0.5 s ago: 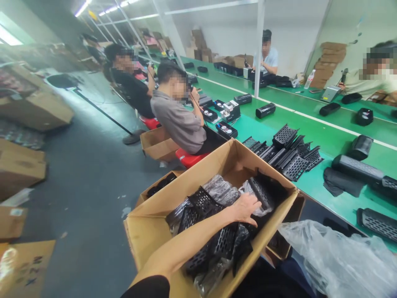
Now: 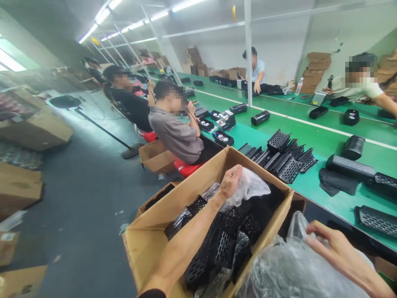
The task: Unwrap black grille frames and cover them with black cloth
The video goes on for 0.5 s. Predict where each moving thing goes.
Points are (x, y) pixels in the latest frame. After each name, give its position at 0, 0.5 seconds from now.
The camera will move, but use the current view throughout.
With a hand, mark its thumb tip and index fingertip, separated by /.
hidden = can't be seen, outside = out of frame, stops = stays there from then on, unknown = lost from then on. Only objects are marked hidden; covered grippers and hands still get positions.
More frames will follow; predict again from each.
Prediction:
bundle of clear plastic bags: (298, 269) (278, 228)
clear plastic bag: (247, 187) (232, 198)
left hand: (243, 165)/(241, 177) (219, 166)/(222, 174)
right hand: (296, 232)/(299, 229) (257, 190)/(262, 197)

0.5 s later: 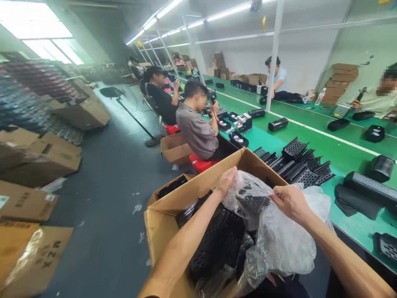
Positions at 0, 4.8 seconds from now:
bundle of clear plastic bags: (288, 236) outside
right hand: (270, 194)/(274, 202) outside

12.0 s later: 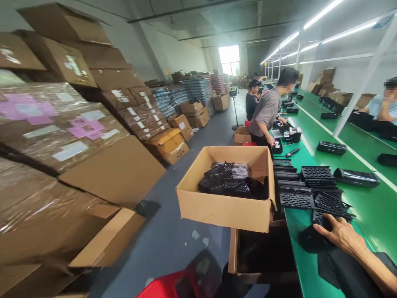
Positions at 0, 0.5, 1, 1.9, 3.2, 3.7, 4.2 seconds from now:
black cylindrical speaker body: (318, 235) (308, 226) (297, 215) stops

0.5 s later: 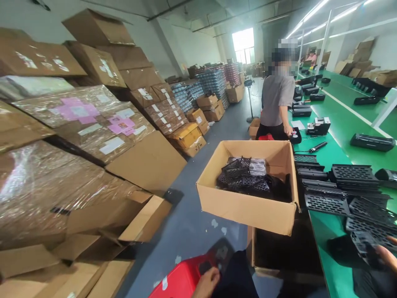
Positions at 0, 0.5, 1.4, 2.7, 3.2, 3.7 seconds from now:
black cylindrical speaker body: (345, 240) (333, 228) stops

